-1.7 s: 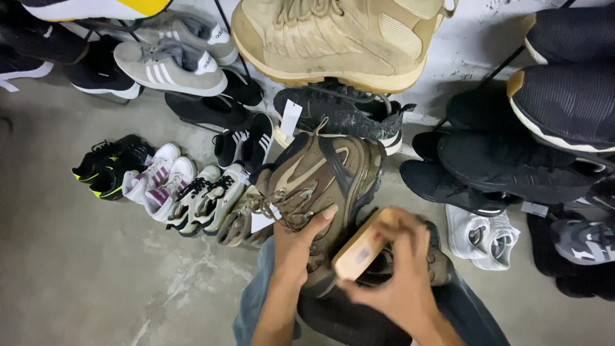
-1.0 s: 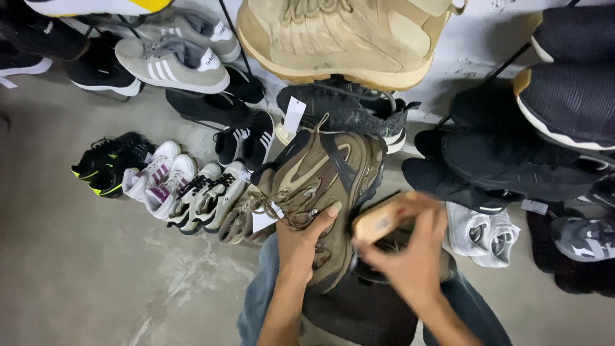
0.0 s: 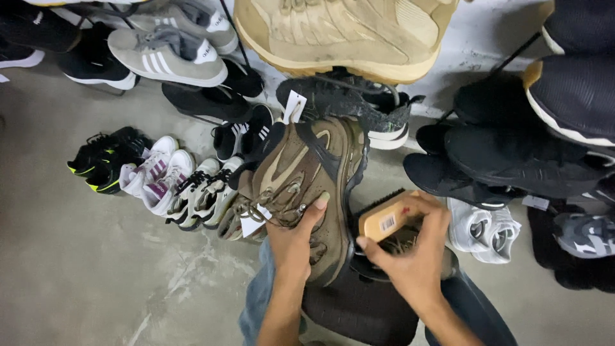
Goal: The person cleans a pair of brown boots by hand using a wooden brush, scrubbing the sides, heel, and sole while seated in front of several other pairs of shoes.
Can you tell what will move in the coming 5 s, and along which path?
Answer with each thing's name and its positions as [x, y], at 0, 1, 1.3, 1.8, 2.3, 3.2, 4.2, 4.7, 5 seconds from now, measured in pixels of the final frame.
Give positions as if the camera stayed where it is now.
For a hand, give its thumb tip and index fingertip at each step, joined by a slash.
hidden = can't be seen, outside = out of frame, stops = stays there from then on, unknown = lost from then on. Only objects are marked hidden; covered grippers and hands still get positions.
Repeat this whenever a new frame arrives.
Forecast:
brown hiking boot: [307, 187] [298, 180] [293, 178] [295, 180] [290, 178] [285, 182] [278, 182] [280, 184] [283, 185]
wooden shoe brush: [388, 216] [383, 214] [382, 212] [368, 232] [379, 220] [383, 221] [375, 221] [362, 240] [362, 241]
left hand: [324, 200]/[277, 173] [319, 196]/[277, 178] [313, 196]/[265, 190] [316, 197]/[267, 186] [309, 194]/[262, 198] [304, 195]/[263, 195] [298, 192]/[268, 191] stops
right hand: [364, 238]/[406, 206] [356, 232]/[391, 200] [356, 230]/[391, 200] [338, 260]/[376, 215] [347, 244]/[385, 205] [355, 243]/[387, 211] [344, 249]/[379, 209] [348, 241]/[385, 208] [347, 246]/[384, 207]

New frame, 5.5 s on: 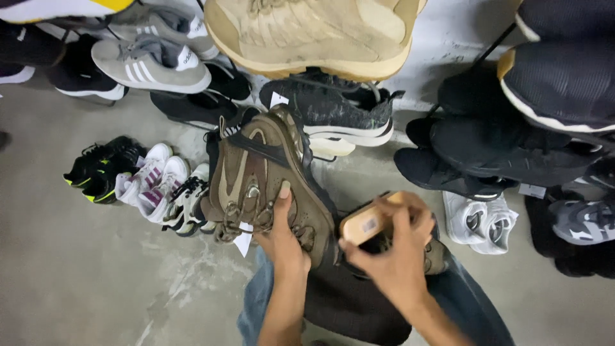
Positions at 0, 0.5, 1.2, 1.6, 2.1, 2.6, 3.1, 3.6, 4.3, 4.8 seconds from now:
brown hiking boot: [267, 182] [263, 177] [257, 184] [263, 187] [265, 182] [262, 186] [261, 189] [260, 191] [257, 191] [256, 194]
wooden shoe brush: [371, 219] [366, 220] [368, 216] [361, 229] [380, 208] [366, 222] [372, 211] [371, 212] [374, 208] [360, 230]
left hand: [285, 188]/[256, 191] [282, 186]/[254, 190] [273, 184]/[255, 181] [300, 188]/[266, 184] [291, 189]/[265, 188] [291, 190]/[265, 188] [285, 188]/[269, 184] [280, 191]/[267, 186] [278, 190]/[270, 186] [275, 190]/[271, 184]
right hand: [338, 247]/[374, 201] [336, 252]/[372, 202] [350, 233]/[386, 198] [352, 227]/[391, 196] [352, 234]/[386, 196] [341, 250]/[372, 204] [345, 239]/[377, 198] [346, 241]/[376, 197] [335, 261]/[365, 206] [335, 263]/[361, 212]

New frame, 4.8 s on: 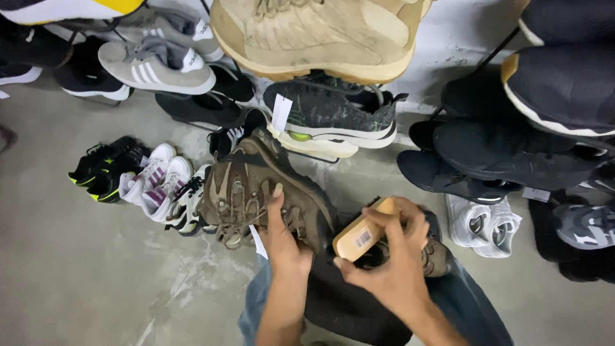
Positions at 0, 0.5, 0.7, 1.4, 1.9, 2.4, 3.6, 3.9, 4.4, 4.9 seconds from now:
brown hiking boot: [261, 195] [262, 200] [265, 198] [267, 202] [273, 205] [275, 203] [292, 188] [298, 180] [310, 181] [317, 183]
wooden shoe brush: [364, 232] [373, 218] [365, 231] [369, 229] [364, 235] [361, 238] [378, 210] [384, 203] [381, 201] [391, 194]
left hand: [280, 191]/[276, 185] [277, 192]/[271, 189] [277, 192]/[273, 186] [277, 193]/[293, 187] [272, 194]/[294, 188] [275, 193]/[297, 188] [319, 188]/[289, 199] [337, 191]/[294, 192] [345, 207]/[299, 188] [346, 207]/[314, 186]
right hand: [339, 265]/[365, 214] [347, 249]/[377, 204] [350, 245]/[380, 204] [341, 267]/[371, 212] [339, 272]/[368, 225] [336, 277]/[364, 225] [356, 228]/[385, 192] [356, 227]/[386, 189] [358, 229]/[379, 183] [370, 218]/[394, 179]

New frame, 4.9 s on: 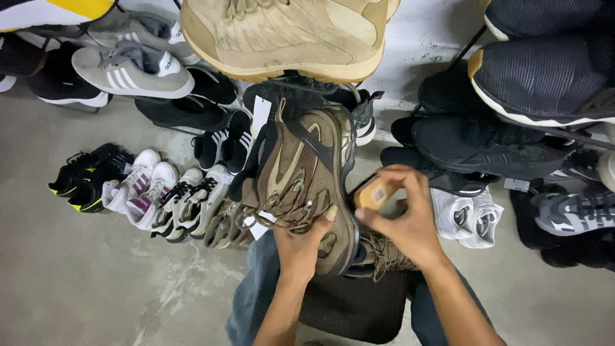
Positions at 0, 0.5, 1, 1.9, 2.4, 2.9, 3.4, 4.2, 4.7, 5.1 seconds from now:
brown hiking boot: [303, 185] [309, 188] [315, 189] [323, 195] [335, 196] [342, 201] [352, 212] [358, 222] [322, 229] [312, 241]
wooden shoe brush: [376, 191] [381, 185] [391, 179] [408, 174] [417, 169] [445, 164] [452, 174] [488, 167] [418, 170] [379, 190]
left hand: [331, 206]/[300, 187] [346, 210]/[305, 187] [343, 219]/[308, 184] [353, 225]/[331, 190] [359, 235]/[336, 204] [358, 243]/[343, 208] [354, 258]/[337, 219] [345, 251]/[322, 221] [295, 215]/[292, 201] [306, 238]/[298, 219]
right hand: [355, 217]/[378, 177] [360, 203]/[393, 169] [369, 196]/[407, 167] [378, 192]/[418, 162] [393, 189]/[430, 154] [431, 169]/[460, 150] [445, 181]/[449, 153] [514, 186]/[480, 142] [418, 172]/[425, 161] [379, 182]/[393, 179]

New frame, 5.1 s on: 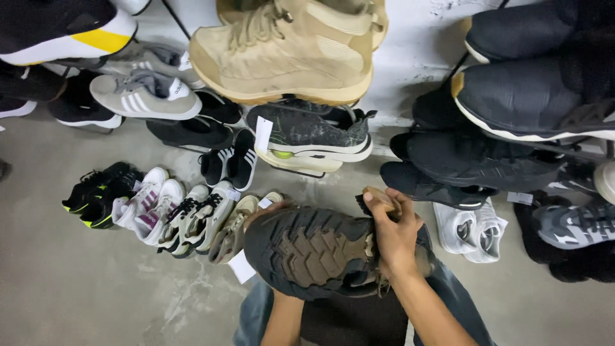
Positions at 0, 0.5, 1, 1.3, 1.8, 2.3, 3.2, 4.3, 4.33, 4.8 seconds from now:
brown hiking boot: [312, 252] [311, 241] [267, 232] [279, 233] [294, 234] [330, 254] [333, 239] [338, 248] [339, 247] [330, 242]
wooden shoe brush: [375, 202] [375, 204] [381, 199] [353, 235] [355, 283] [379, 231] [351, 233] [362, 207] [366, 203] [344, 231]
second brown hiking boot: [379, 274] [379, 274] [379, 274] [375, 274] [374, 327] [361, 326] stops
left hand: [308, 250]/[301, 231] [297, 248]/[287, 225] [250, 237]/[240, 214] [259, 240]/[247, 216] [264, 227]/[254, 208] [329, 241]/[314, 203] [329, 237]/[318, 217] [325, 204]/[344, 204] [325, 203]/[344, 204] [326, 203]/[339, 209]
right hand: [373, 194]/[388, 191] [372, 184]/[380, 182] [388, 191]/[385, 183] [346, 246]/[353, 238] [351, 299]/[341, 275] [402, 239]/[378, 207] [326, 266]/[348, 217] [342, 236]/[373, 188] [343, 237]/[374, 189] [324, 270]/[351, 213]

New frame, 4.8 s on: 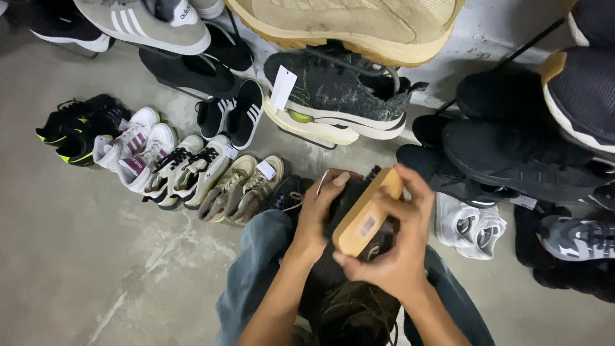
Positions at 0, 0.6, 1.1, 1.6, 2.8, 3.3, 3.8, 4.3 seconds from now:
wooden shoe brush: [366, 212] [366, 221] [390, 194] [366, 221] [372, 220] [378, 202] [360, 224] [390, 197]
right hand: [336, 252]/[378, 194] [336, 263]/[377, 202] [360, 222]/[404, 179] [337, 262]/[375, 205] [340, 262]/[383, 198] [344, 239]/[393, 183] [327, 268]/[368, 210] [358, 227]/[401, 182]

